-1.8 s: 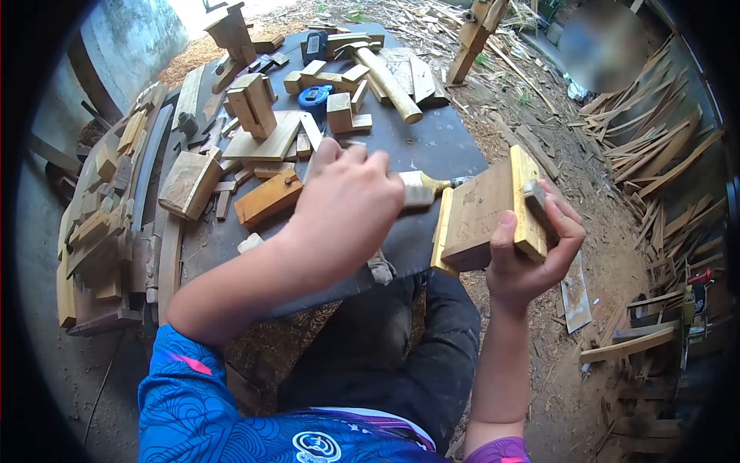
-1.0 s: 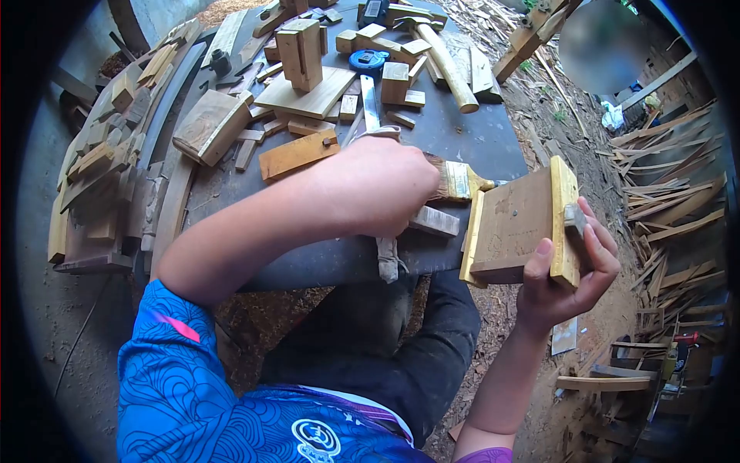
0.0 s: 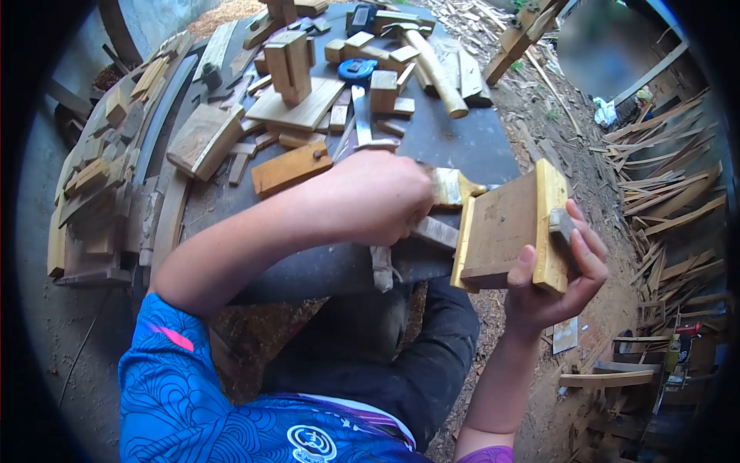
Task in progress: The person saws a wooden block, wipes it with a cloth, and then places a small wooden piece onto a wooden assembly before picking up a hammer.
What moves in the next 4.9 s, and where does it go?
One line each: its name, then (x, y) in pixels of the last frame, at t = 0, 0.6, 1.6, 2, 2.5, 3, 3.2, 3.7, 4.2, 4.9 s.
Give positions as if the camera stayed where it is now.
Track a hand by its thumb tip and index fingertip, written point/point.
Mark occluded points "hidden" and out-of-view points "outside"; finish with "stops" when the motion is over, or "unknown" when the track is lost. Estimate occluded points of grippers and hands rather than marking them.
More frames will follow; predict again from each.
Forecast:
wooden assembly with yellow end boards: (511, 228) (541, 244) (529, 240) (516, 239) (537, 246) (542, 280) (546, 286) (548, 281) (541, 277) (513, 254)
short gray wooden strip: (561, 226) (549, 245) (548, 234) (543, 243) (548, 237) (563, 255) (566, 258) (564, 258) (563, 249) (533, 226)
long gray wooden strip: (436, 233) (436, 233) (431, 244) (428, 243) (435, 242) (418, 242) stops
saw blade with cloth-wrapped handle: (372, 162) (377, 160) (329, 155) stops
left hand: (391, 229)/(404, 216) (378, 259)/(400, 217) (395, 254)/(397, 233) (390, 253)/(395, 234) (409, 252)/(424, 231) (554, 302)/(568, 177) (542, 292)/(552, 201) (539, 290)/(560, 208) (541, 296)/(548, 221) (519, 299)/(531, 200)
right hand: (520, 247)/(575, 236) (498, 257)/(559, 251) (497, 254)/(559, 241) (493, 258)/(555, 251) (491, 265)/(559, 243) (567, 266)/(560, 247) (568, 270)/(563, 253) (567, 271)/(573, 256) (572, 316)/(575, 302) (465, 356)/(464, 355)

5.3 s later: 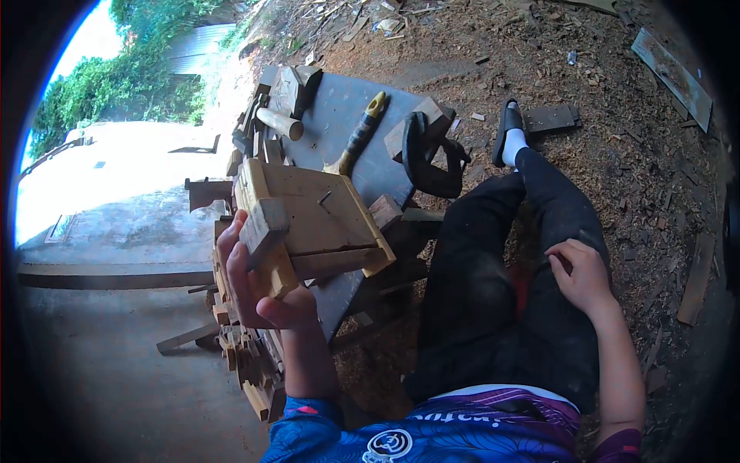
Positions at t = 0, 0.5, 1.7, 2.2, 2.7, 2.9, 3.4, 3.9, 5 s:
wooden assembly with yellow end boards: (312, 222) (253, 257) (283, 261) (292, 256) (308, 248) (306, 250) (306, 267) (252, 250) (308, 224)
short gray wooden strip: (266, 229) (249, 235) (238, 231) (240, 232) (242, 247) (240, 252) (240, 251) (240, 227) (266, 199)
left hand: (251, 316)/(233, 235) (286, 278)/(247, 224) (237, 231)/(199, 215) (237, 234)/(203, 216) (244, 261)/(232, 236) (260, 267)/(252, 244) (255, 257)/(249, 234) (255, 248)/(232, 224) (245, 251)/(238, 210)
right hand: (555, 258)/(553, 256) (261, 249)/(235, 243) (258, 223)/(235, 218) (258, 224)/(236, 213) (259, 222)/(238, 212) (263, 224)/(240, 204) (266, 235)/(240, 221) (252, 219)/(228, 225) (593, 266)/(589, 260)

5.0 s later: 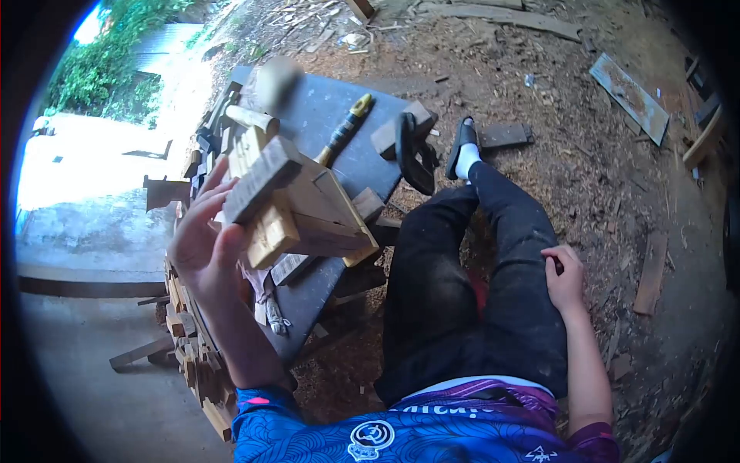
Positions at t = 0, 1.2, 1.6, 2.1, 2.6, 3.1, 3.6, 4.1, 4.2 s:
wooden assembly with yellow end boards: (303, 208) (245, 235) (248, 237) (272, 246) (288, 249) (296, 214) (330, 135) (273, 225) (270, 228)
short gray wooden strip: (261, 179) (236, 214) (237, 215) (242, 213) (236, 213) (239, 186) (286, 76) (250, 197) (251, 199)
long gray wooden strip: (289, 266) hidden hidden hidden hidden (292, 271) (278, 250) hidden hidden
left hand: (236, 232)/(227, 191) (257, 235)/(239, 203) (254, 237)/(238, 206) (249, 242)/(236, 208) (225, 226)/(221, 193) (279, 235)/(281, 224) (272, 255)/(274, 247) (263, 228)/(265, 216) (261, 230)/(263, 219)
right hand: (552, 259)/(548, 255) (244, 282)/(239, 189) (267, 276)/(234, 195) (271, 234)/(240, 192) (268, 235)/(252, 187) (271, 211)/(248, 178) (294, 125)/(326, 68) (289, 230)/(247, 199) (287, 231)/(248, 206)

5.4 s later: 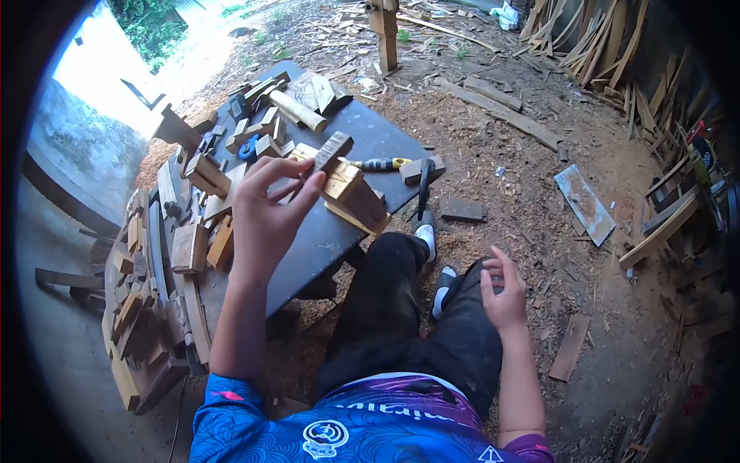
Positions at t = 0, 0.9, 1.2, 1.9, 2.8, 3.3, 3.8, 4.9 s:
wooden assembly with yellow end boards: (345, 191) (332, 204) (336, 195) (342, 193) (337, 177) (356, 186) (352, 190) (325, 178)
short gray wooden strip: (327, 156) (310, 160) (321, 156) (329, 162) (329, 155) (354, 151) (353, 161) (329, 154)
left hand: (319, 177)/(313, 168) (303, 183)/(299, 165) (316, 176)/(310, 158) (319, 189)/(310, 169) (289, 214)/(268, 183) (197, 273)/(181, 263) (194, 227)/(189, 219) (194, 215)/(191, 215)
right hand: (485, 274)/(494, 247) (484, 288)/(483, 287) (462, 290)/(461, 288) (467, 279)/(463, 270) (311, 203)/(312, 166) (328, 183)/(319, 163) (328, 188)/(314, 168) (296, 193)/(311, 162)

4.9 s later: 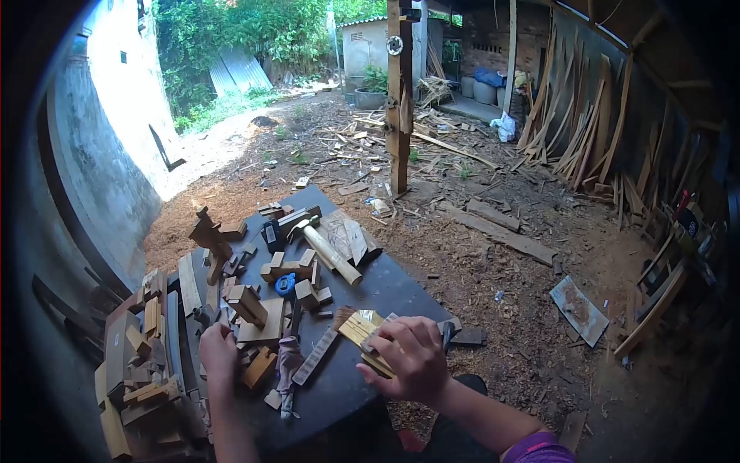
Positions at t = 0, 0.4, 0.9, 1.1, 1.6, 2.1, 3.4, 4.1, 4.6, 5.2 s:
small metal strip of nails: hidden (280, 385) (349, 429) (354, 430) (359, 429) (350, 425) (335, 416) (340, 416) hidden hidden
left hand: (231, 336)/(227, 334) (280, 388)/(275, 384) (344, 429)/(342, 425) (354, 433)/(350, 428) (362, 434)/(358, 417) (352, 432)/(346, 414) (335, 418)/(330, 407) (336, 417)/(331, 408) (347, 436)/(351, 425) (334, 408)/(336, 402)
right hand: (360, 366)/(374, 345) (369, 439)/(372, 435) (353, 439)/(356, 430) (360, 437)/(361, 428) (364, 433)/(364, 428) (359, 434)/(360, 427) (340, 422)/(348, 422) (343, 420)/(350, 421) (356, 433)/(358, 428) (376, 433)/(378, 431)

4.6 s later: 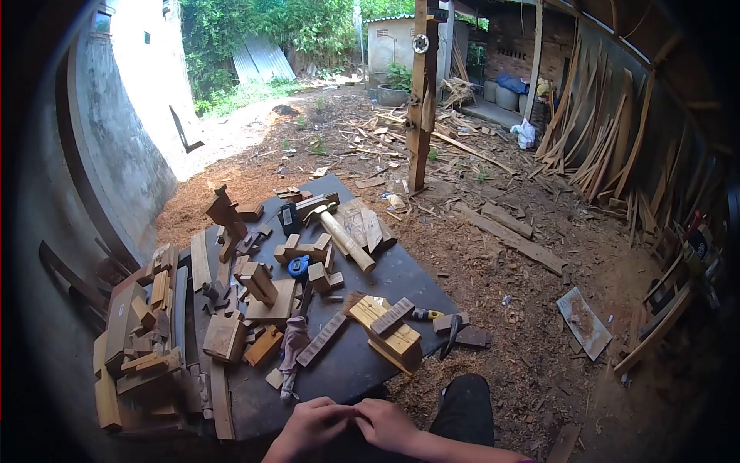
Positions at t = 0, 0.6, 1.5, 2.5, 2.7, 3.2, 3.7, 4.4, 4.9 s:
short gray wooden strip: (392, 316) (392, 316) (392, 316) (391, 315) (391, 316) (400, 327) (403, 326) (405, 327) (402, 339)
left hand: (345, 421)/(351, 409) (336, 391)/(339, 385) (325, 369)/(321, 355) (392, 335)/(375, 317) (390, 335)/(377, 320) (393, 349)/(381, 336) (398, 347)/(385, 334) (400, 349)/(387, 336) (406, 354)/(392, 338)
right hand: (355, 419)/(358, 414) (375, 420)/(377, 419) (385, 430)/(375, 422) (401, 429)/(393, 422) (405, 431)/(397, 424) (422, 408)/(416, 395) (447, 367)/(461, 348) (443, 333)/(452, 316) (405, 331)/(406, 323)

